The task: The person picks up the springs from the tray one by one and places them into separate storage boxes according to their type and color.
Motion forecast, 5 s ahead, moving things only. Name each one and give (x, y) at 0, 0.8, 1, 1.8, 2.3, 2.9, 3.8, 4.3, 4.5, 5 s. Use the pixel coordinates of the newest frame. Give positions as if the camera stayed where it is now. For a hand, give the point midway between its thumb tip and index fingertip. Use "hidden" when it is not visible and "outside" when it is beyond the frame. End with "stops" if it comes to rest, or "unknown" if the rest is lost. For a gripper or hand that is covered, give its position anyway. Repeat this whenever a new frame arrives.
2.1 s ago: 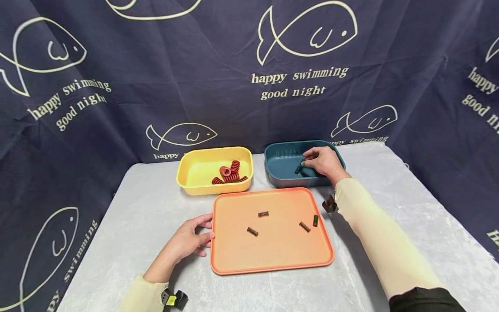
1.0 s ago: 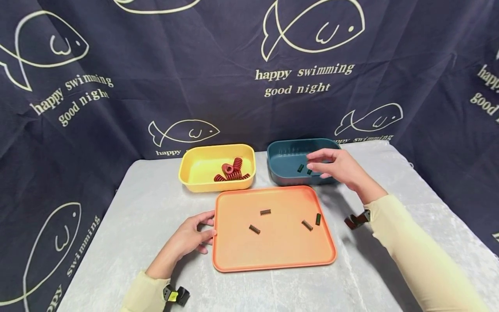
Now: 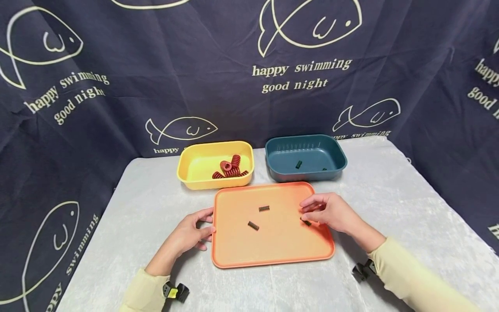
small dark green spring: (306, 222) (305, 216) (306, 207) (305, 158) (305, 159) stops
right hand: (306, 214) (304, 210) (307, 199) (310, 151) (310, 153) (311, 149) (281, 190) (267, 206) (265, 210) (269, 207)

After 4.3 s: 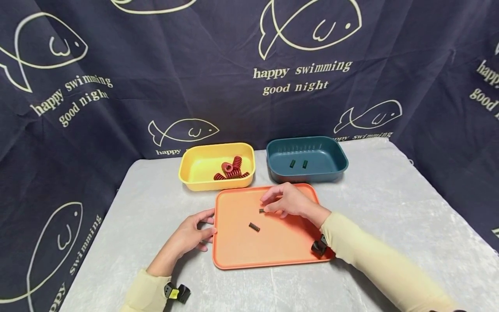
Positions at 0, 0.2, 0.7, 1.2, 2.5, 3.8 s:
small dark green spring: (264, 211) (263, 212) (265, 209) (284, 173) (309, 161) hidden
right hand: (268, 207) (266, 211) (270, 208) (287, 170) (315, 156) (273, 170)

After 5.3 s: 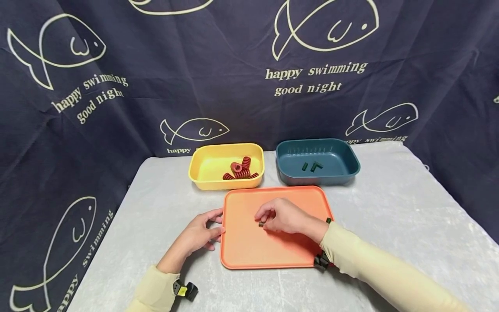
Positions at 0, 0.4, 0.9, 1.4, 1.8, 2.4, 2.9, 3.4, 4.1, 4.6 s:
small dark green spring: (262, 224) (270, 210) (297, 158) (313, 148) (321, 160) stops
small dark green spring: (327, 223) (327, 223) (327, 223) (327, 223) (327, 223) (327, 223) (327, 223) (327, 223) (323, 223) (320, 215)
right hand: (265, 226) (275, 209) (301, 158) (317, 145) (327, 157) (325, 152) (323, 179) (329, 215) (325, 227) (325, 216)

